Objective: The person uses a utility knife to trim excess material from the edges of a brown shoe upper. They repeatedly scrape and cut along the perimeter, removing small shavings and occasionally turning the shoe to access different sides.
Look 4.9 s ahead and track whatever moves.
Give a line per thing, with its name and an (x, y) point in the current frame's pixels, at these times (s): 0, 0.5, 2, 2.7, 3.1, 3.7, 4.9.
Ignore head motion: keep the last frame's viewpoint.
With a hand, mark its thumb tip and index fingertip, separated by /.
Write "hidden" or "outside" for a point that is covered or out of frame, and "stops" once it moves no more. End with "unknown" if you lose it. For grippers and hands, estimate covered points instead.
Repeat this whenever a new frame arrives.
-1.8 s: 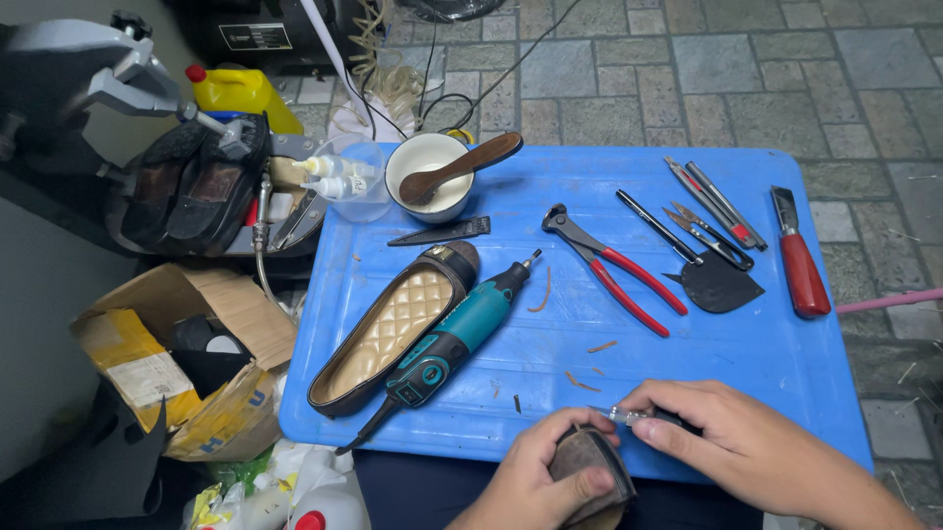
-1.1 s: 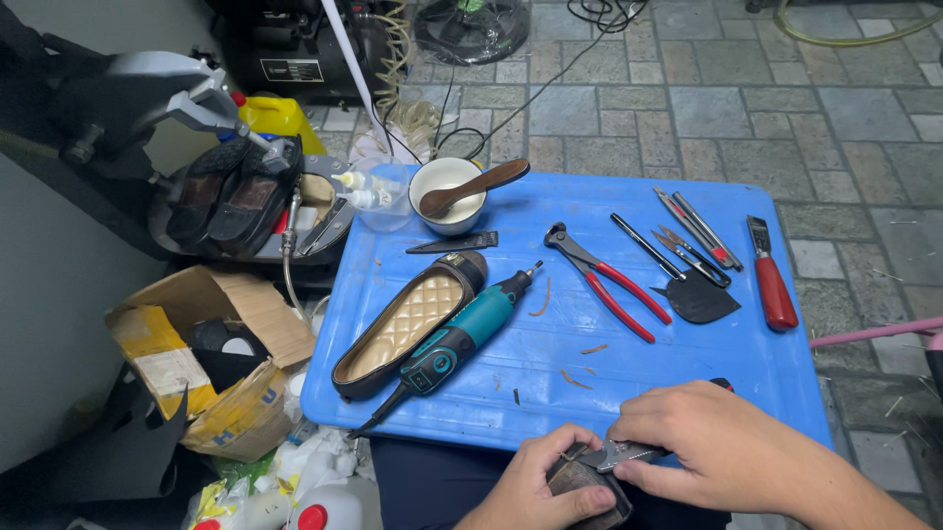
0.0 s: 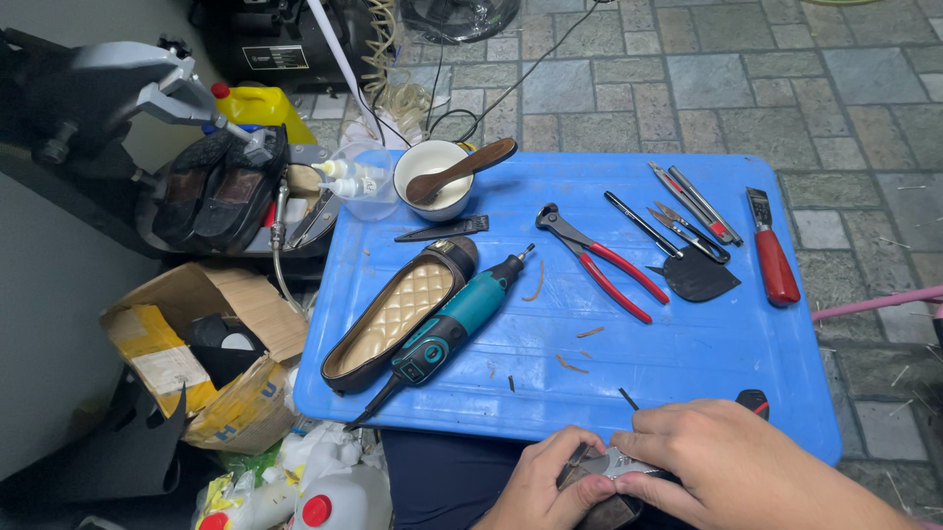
brown patterned flat shoe: (601, 501) (605, 505) (598, 494) (585, 482) (589, 474) (595, 471) (551, 465)
utility knife with black and red handle: (642, 462) (643, 467) (636, 455) (629, 438) (625, 431) (627, 430) (611, 426)
left hand: (607, 487)/(599, 453) (614, 490)/(598, 454) (605, 470)/(593, 447) (604, 482)/(604, 440) (597, 451)/(595, 433) (604, 445)/(590, 424) (545, 409)/(551, 402)
right hand: (624, 493)/(628, 469) (627, 497)/(633, 463) (619, 480)/(616, 453) (618, 462)/(609, 439) (608, 454)/(603, 426) (609, 457)/(619, 428) (599, 435)/(565, 408)

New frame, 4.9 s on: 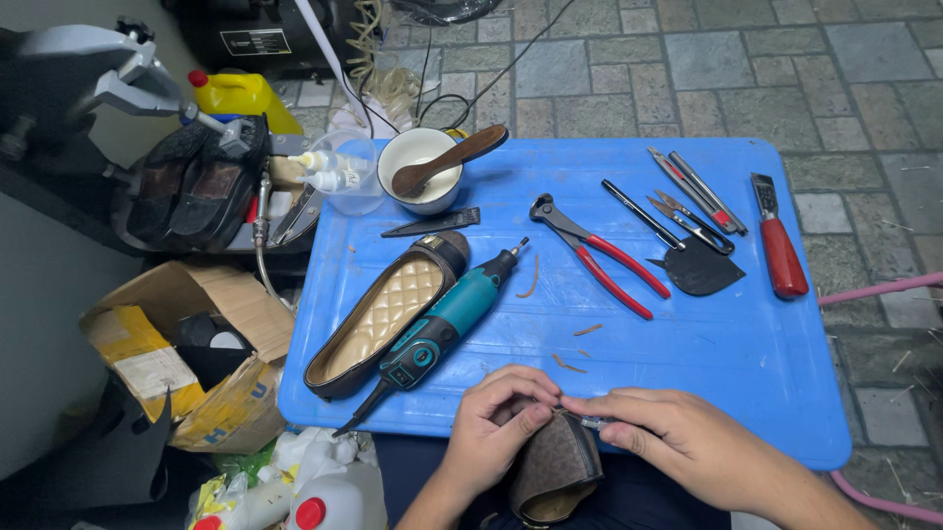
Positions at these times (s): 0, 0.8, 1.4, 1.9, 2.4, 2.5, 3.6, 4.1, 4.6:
brown patterned flat shoe: (554, 467) (561, 466) (561, 462) (546, 465) (553, 454) (554, 455) (520, 465) (507, 451) (517, 451)
utility knife with black and red handle: (616, 425) (636, 421) (623, 430) (597, 442) (642, 475) (631, 468) (590, 466) (567, 465) (580, 463)
left hand: (547, 409)/(554, 401) (574, 404)/(576, 406) (577, 397)/(575, 399) (564, 384)/(570, 402) (542, 372)/(551, 386) (536, 382)/(542, 392) (515, 397)/(527, 402) (515, 390)/(511, 402) (525, 382)/(521, 394)
right hand: (603, 436)/(568, 406) (622, 432)/(597, 415) (611, 445)/(601, 410) (590, 456)/(593, 430) (580, 493)/(608, 422) (570, 474)/(593, 419) (560, 466)/(557, 419) (552, 456)/(541, 420) (562, 458)/(547, 418)

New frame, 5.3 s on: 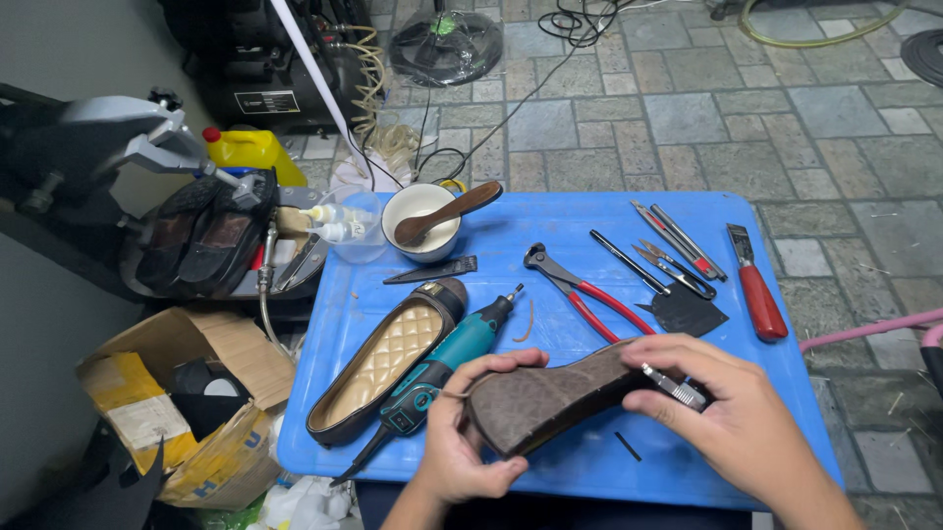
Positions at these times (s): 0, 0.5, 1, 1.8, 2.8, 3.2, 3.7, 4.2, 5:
brown patterned flat shoe: (557, 397) (560, 403) (541, 482) (544, 500) (577, 520) (572, 527) outside outside outside
utility knife with black and red handle: (681, 390) (631, 384) (660, 455) (597, 484) (612, 486) (617, 513) (628, 523) (627, 516) (630, 509)
left hand: (520, 462)/(512, 362) (523, 485)/(511, 365) (509, 526)/(490, 436) outside/(560, 453) (593, 507)/(595, 472) outside/(593, 513) outside/(601, 520) (598, 528)/(598, 501) (602, 522)/(594, 501)
right hand: (634, 407)/(634, 362) (600, 392)/(611, 358) (628, 461)/(617, 431) (585, 498)/(577, 486) (613, 505)/(601, 492) outside/(607, 517) outside/(625, 525) outside/(614, 515) (620, 527)/(602, 501)

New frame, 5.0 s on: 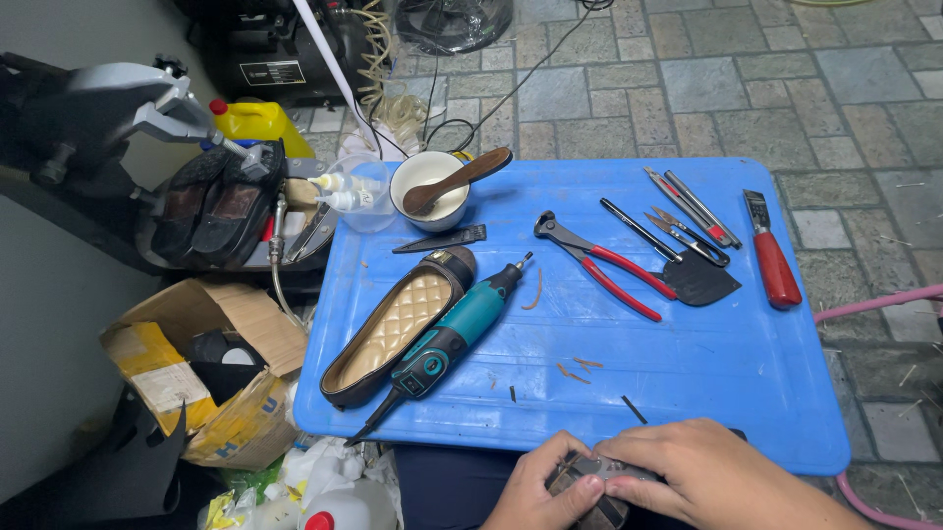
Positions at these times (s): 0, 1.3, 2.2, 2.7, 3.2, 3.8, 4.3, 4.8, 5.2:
brown patterned flat shoe: (589, 498) (576, 502) (586, 496) (575, 493) (586, 493) (573, 486) (564, 490) (542, 476) (525, 479)
utility knife with black and red handle: (625, 473) (620, 478) (626, 474) (615, 467) (618, 473) (618, 454) (626, 457) (639, 467) (569, 489)
left hand: (597, 485)/(590, 466) (590, 501)/(595, 478) (596, 490)/(591, 463) (585, 490)/(593, 474) (589, 481)/(594, 469) (556, 443)/(564, 429) (566, 437)/(567, 437) (528, 422)/(530, 426) (530, 410)/(529, 420)
right hand: (613, 489)/(598, 466) (608, 498)/(592, 473) (616, 490)/(600, 465) (613, 488)/(598, 465) (611, 490)/(593, 459) (608, 469)/(592, 439) (610, 498)/(608, 457) (606, 505)/(625, 447) (571, 495)/(572, 465)

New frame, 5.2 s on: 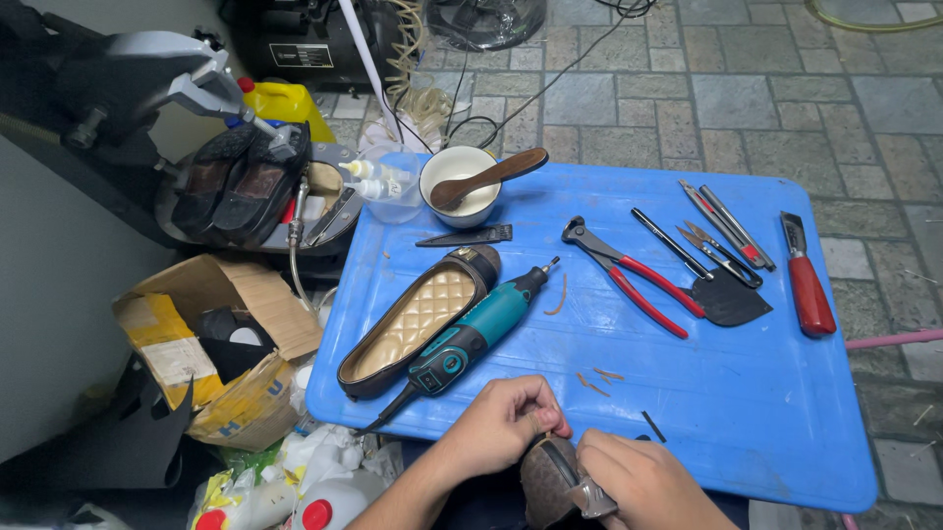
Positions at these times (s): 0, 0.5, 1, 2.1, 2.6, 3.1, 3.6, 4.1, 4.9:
brown patterned flat shoe: (550, 483) (552, 451) (609, 383) (567, 325) (544, 349) (536, 445) (535, 461) (541, 471) (549, 476)
utility knife with black and red handle: (594, 498) (629, 465) (662, 380) (655, 247) (584, 342) (592, 453) (597, 471) (603, 476) (604, 475)
left hand: (558, 413)/(556, 423) (493, 364)/(506, 370) (568, 408)/(556, 356) (539, 370)/(532, 320) (507, 356)/(517, 319) (535, 428)/(525, 415) (557, 465)/(529, 432) (567, 479)/(547, 438) (576, 483)/(567, 443)
right hand: (595, 503)/(599, 473) (602, 501)/(631, 461) (674, 386)/(658, 353) (626, 260)/(654, 251) (574, 367)/(569, 331) (588, 464)/(574, 431) (583, 483)/(570, 448) (589, 487)/(570, 454) (587, 490)/(565, 465)

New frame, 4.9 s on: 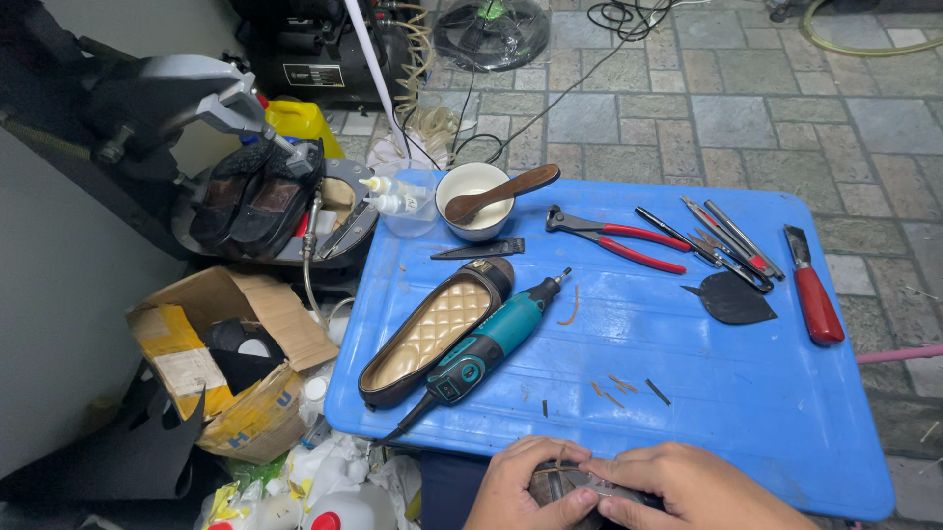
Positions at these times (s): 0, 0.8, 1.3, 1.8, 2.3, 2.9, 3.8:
utility knife with black and red handle: (619, 493) (620, 504) (627, 504) (613, 512) (615, 526) outside (613, 517)
left hand: (591, 501)/(579, 460) (587, 495)/(580, 465) (591, 505)/(583, 473) (582, 519)/(589, 492) (589, 526)/(587, 500) (591, 526)/(588, 499) (583, 526)/(584, 498)
right hand: (603, 509)/(580, 483) (608, 512)/(584, 473) (609, 519)/(607, 497) outside/(592, 518) outside/(589, 515) stops

